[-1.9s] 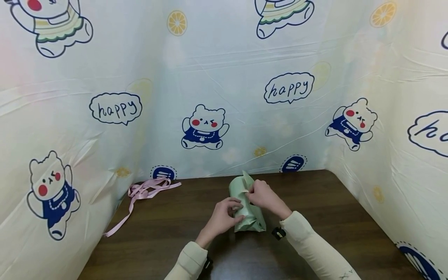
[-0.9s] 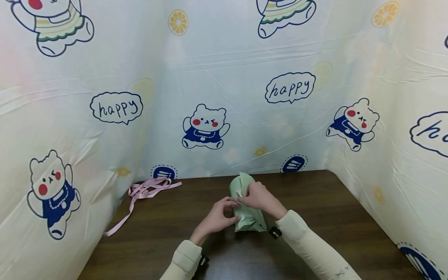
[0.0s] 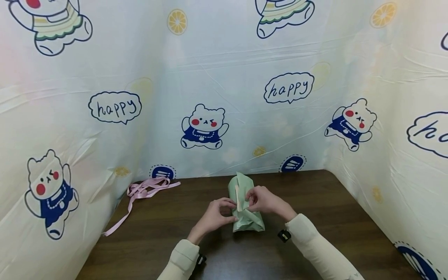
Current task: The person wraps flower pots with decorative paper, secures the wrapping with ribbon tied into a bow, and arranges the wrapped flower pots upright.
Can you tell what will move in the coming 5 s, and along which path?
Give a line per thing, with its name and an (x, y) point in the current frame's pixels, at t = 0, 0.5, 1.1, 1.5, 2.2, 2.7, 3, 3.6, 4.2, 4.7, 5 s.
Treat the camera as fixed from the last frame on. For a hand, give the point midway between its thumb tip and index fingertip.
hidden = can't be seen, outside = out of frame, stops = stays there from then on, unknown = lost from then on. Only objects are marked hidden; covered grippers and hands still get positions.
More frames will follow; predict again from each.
left hand: (232, 215) (229, 214) (224, 202) (234, 209) (236, 213) (236, 213) (235, 212) (232, 210) (223, 206) (190, 186) (171, 184)

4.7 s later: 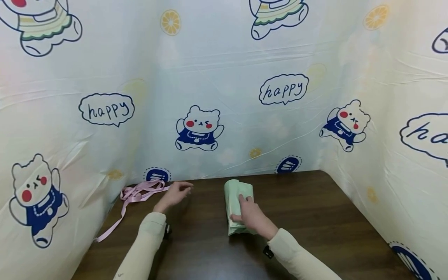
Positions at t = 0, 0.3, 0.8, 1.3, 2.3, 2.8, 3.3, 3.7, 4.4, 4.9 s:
pink ribbon: (137, 193) (136, 193) (136, 193) (140, 193) (149, 192) (154, 193) (168, 195) (169, 196) (174, 194) (177, 193)
left hand: (185, 189) (166, 187) (163, 194) (184, 186) (183, 197) (188, 193) (215, 178) (214, 178) (219, 180) (218, 179)

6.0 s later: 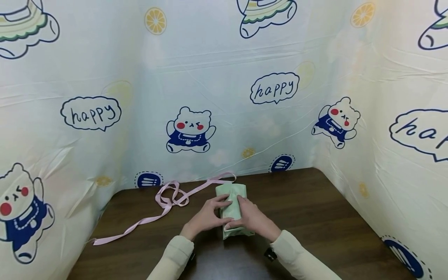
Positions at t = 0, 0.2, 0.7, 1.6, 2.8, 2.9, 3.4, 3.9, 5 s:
pink ribbon: (171, 198) (171, 198) (171, 198) (172, 198) (187, 193) (191, 193) (198, 194) (198, 193) (208, 190)
right hand: (224, 209) (227, 207) (239, 188) (232, 182) (257, 176) (262, 175) (275, 179) (252, 190) (276, 189)

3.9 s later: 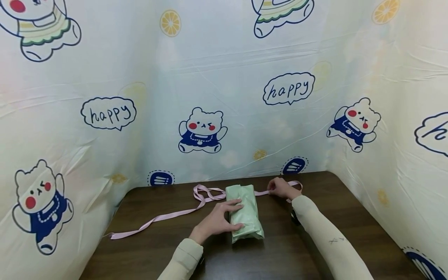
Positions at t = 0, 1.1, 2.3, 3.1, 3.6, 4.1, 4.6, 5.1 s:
flower pot wrapped in green paper: (244, 212) hidden (243, 213) (242, 212) (241, 212) (242, 211) (240, 195) (236, 182)
pink ribbon: (209, 194) (218, 191) (219, 193) (212, 198) stops
right hand: (263, 192) (288, 192) (302, 193) (241, 205) (238, 209) (238, 210) (237, 194) (231, 179)

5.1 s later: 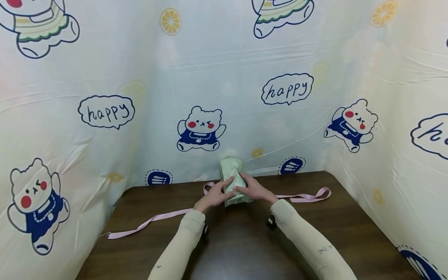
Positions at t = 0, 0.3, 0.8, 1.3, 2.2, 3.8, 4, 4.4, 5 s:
flower pot wrapped in green paper: (234, 182) (235, 186) (235, 196) (238, 210) stops
pink ribbon: (211, 185) (211, 185) (211, 185) (211, 185) (211, 185) (211, 185) (211, 185) (211, 185) (217, 202)
left hand: (228, 184) (228, 187) (229, 199) (232, 214) (234, 216) (218, 210) (191, 207) (148, 212) (134, 229)
right hand: (229, 179) (229, 182) (230, 193) (234, 207) (235, 211) (227, 211) stops

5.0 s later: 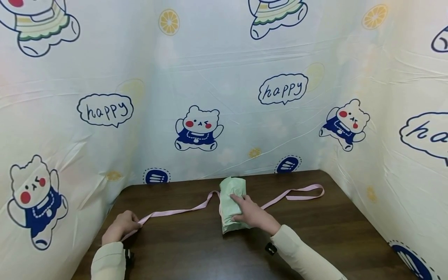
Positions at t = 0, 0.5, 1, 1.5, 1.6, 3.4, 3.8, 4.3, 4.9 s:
pink ribbon: (215, 192) (215, 192) (215, 192) (214, 193) (214, 193) (224, 189) (268, 208) (233, 189) (233, 189)
left hand: (132, 226) (148, 211) (168, 186) (193, 175) (195, 175) (269, 195) (235, 194) (227, 204) (231, 209)

